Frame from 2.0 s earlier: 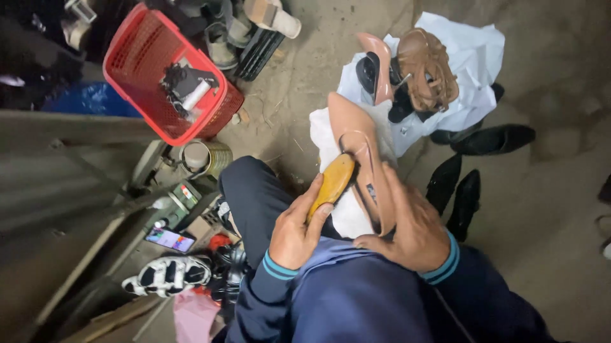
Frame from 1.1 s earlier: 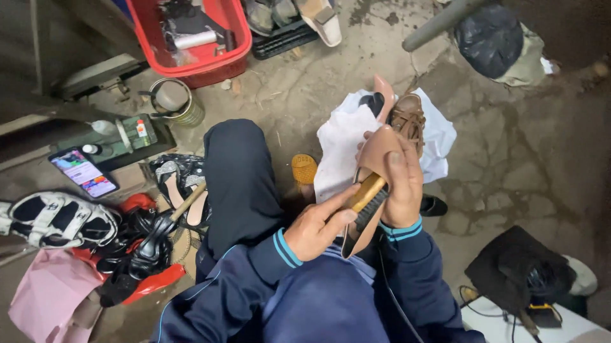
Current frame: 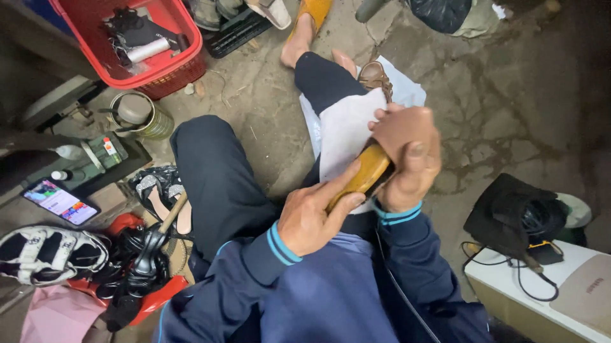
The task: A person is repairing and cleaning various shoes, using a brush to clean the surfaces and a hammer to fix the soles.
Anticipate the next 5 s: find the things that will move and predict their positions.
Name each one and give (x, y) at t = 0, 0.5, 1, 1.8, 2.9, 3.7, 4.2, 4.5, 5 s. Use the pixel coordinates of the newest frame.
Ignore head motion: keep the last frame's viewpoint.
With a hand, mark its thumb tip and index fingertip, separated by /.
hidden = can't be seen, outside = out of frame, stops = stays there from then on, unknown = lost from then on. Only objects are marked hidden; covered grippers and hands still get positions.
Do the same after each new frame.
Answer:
yellow wooden shoe brush: (364, 175) (361, 146) (363, 130) (385, 126) (351, 124) (349, 122) (371, 148) (383, 155) (382, 150)
nude pink high-heeled pump: (393, 145) (405, 112) (388, 99) (405, 112) (403, 142) (401, 144) (412, 144) (418, 144) (412, 144)
left hand: (353, 199)/(356, 169) (355, 164)/(356, 137) (355, 154)/(356, 126) (376, 151)/(375, 123) (351, 150)/(351, 123) (349, 144)/(347, 121) (361, 163)/(361, 137) (372, 169)/(372, 142) (374, 173)/(376, 141)
right hand: (428, 138)/(413, 109) (426, 98)/(422, 83) (404, 90)/(397, 81) (417, 102)/(447, 91) (442, 132)/(439, 141) (433, 139)/(434, 147) (426, 139)/(437, 144) (438, 140)/(440, 137) (443, 144)/(431, 136)

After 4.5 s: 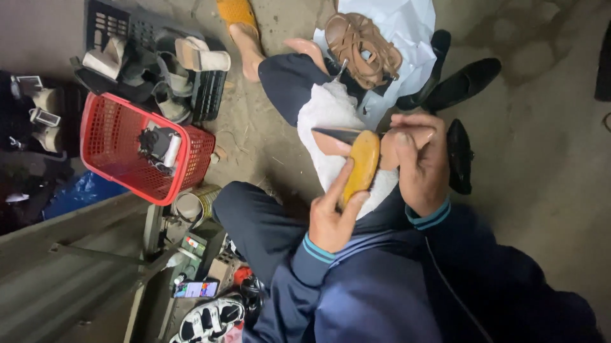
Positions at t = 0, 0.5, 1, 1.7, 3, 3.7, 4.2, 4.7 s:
yellow wooden shoe brush: (362, 166) (354, 167) (314, 154) (371, 161) (343, 168) (364, 180) (305, 176) (312, 159)
nude pink high-heeled pump: (382, 148) (377, 149) (373, 146) (349, 155) (371, 170) (348, 169) (360, 177) (358, 158)
left hand: (358, 189)/(343, 160) (359, 195)/(341, 164) (324, 175)/(309, 155) (375, 192)/(356, 155) (348, 194)/(334, 165) (364, 205)/(350, 171) (318, 195)/(301, 175) (322, 183)/(305, 162)
right hand: (400, 131)/(407, 119) (410, 132)/(398, 120) (398, 127)/(408, 104) (410, 136)/(386, 115) (368, 178)/(366, 132) (386, 196)/(390, 154) (384, 194)/(387, 167) (381, 179)/(385, 149)

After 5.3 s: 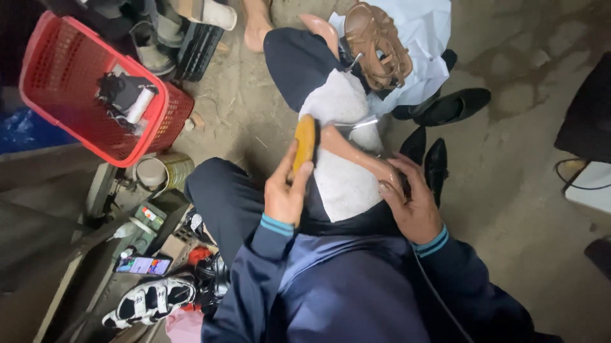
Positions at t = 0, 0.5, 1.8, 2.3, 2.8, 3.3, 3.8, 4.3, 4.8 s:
yellow wooden shoe brush: (305, 145) (309, 152) (311, 154) (305, 169) (283, 177) (298, 192) (327, 196) (346, 169) (304, 133)
nude pink high-heeled pump: (359, 157) (340, 142) (340, 138) (342, 140) (329, 147) (337, 144) (360, 164) (382, 174) (379, 155)
left hand: (311, 171)/(298, 148) (311, 174)/(302, 151) (311, 188)/(289, 146) (317, 207)/(294, 161) (302, 213)/(274, 169) (308, 224)/(289, 179) (326, 228)/(313, 183) (340, 193)/(339, 166) (310, 158)/(302, 145)
right hand: (379, 183)/(391, 158) (331, 155)/(339, 118) (335, 128)/(328, 109) (328, 156)/(344, 123) (309, 183)/(317, 146) (323, 182)/(328, 148) (355, 192)/(362, 149) (390, 207)/(397, 168) (388, 194)/(398, 160)

